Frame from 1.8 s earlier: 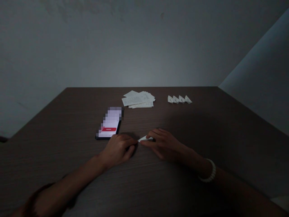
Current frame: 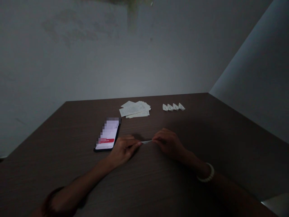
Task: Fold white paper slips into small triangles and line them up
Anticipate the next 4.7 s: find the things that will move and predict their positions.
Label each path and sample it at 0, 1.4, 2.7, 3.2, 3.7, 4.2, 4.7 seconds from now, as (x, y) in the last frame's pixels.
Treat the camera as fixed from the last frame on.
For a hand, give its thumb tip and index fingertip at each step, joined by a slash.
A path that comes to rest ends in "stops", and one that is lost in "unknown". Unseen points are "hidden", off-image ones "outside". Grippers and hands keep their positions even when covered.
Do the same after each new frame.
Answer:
left hand: (141, 143)/(141, 148) (141, 141)/(143, 139) (142, 145)/(146, 143) (142, 149)/(147, 147) (144, 151)/(146, 152) (145, 148)/(146, 141) (145, 144)/(145, 143)
right hand: (154, 140)/(154, 141) (152, 144)/(151, 142) (150, 145)/(148, 143) (152, 147)/(149, 146) (151, 146)/(150, 146) (150, 144)/(148, 137) (149, 142)/(148, 141)

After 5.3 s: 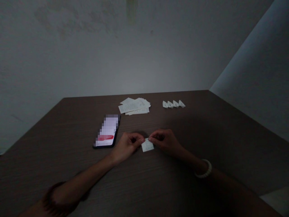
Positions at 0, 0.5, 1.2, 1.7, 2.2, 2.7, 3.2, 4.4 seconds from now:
left hand: (145, 139)/(145, 145) (149, 145)/(148, 142) (147, 143)/(148, 143) (148, 144)/(148, 142) (148, 143)/(145, 153) (147, 143)/(143, 153) (146, 142)/(145, 142) (143, 144)/(143, 143)
right hand: (149, 139)/(149, 140) (151, 137)/(150, 138) (151, 138)/(151, 140) (151, 136)/(150, 139) (150, 139)/(149, 140) (148, 144)/(150, 143) (151, 141)/(152, 143) (149, 146)/(151, 144)

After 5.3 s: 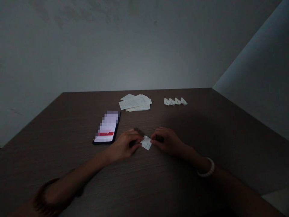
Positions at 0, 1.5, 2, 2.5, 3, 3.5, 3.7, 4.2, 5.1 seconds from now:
left hand: (141, 144)/(144, 144) (141, 148)/(145, 147) (143, 148)/(148, 146) (144, 152)/(149, 148) (144, 154)/(147, 151) (143, 150)/(148, 147) (143, 150)/(148, 148) (143, 154)/(147, 149) (144, 150)/(147, 149)
right hand: (152, 142)/(152, 140) (155, 146)/(153, 146) (154, 147)/(152, 146) (150, 144)/(149, 142) stops

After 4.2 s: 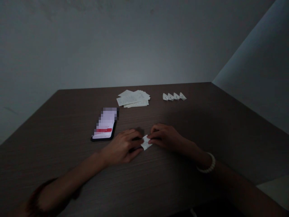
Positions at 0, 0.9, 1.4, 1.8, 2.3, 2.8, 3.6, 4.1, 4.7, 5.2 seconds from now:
left hand: (142, 150)/(146, 145) (143, 146)/(146, 145) (143, 145)/(146, 147) (142, 147)/(144, 148) (144, 145)/(143, 147) (141, 144)/(141, 148) (142, 143)/(137, 148) (142, 144)/(145, 145) (141, 146)/(146, 144) (143, 145)/(144, 141)
right hand: (150, 142)/(148, 139) (151, 138)/(149, 138) (152, 142)/(150, 144) (155, 145)/(148, 144) (149, 144)/(149, 142) (150, 144)/(148, 143) (150, 143)/(155, 143) (150, 143)/(150, 144) (153, 143)/(155, 144) (148, 146)/(150, 138)

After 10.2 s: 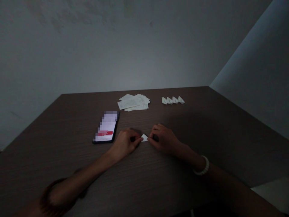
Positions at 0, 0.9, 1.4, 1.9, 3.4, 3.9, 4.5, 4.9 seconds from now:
left hand: (142, 138)/(140, 142) (141, 139)/(141, 141) (141, 141)/(142, 136) (140, 145)/(142, 147) (141, 142)/(143, 146) (139, 138)/(142, 139) (142, 139)/(141, 144) (142, 139)/(142, 144)
right hand: (150, 139)/(152, 140) (149, 139)/(150, 139) (147, 140)/(147, 140) (149, 142)/(148, 144) (145, 142)/(144, 144) (148, 137)/(149, 139) stops

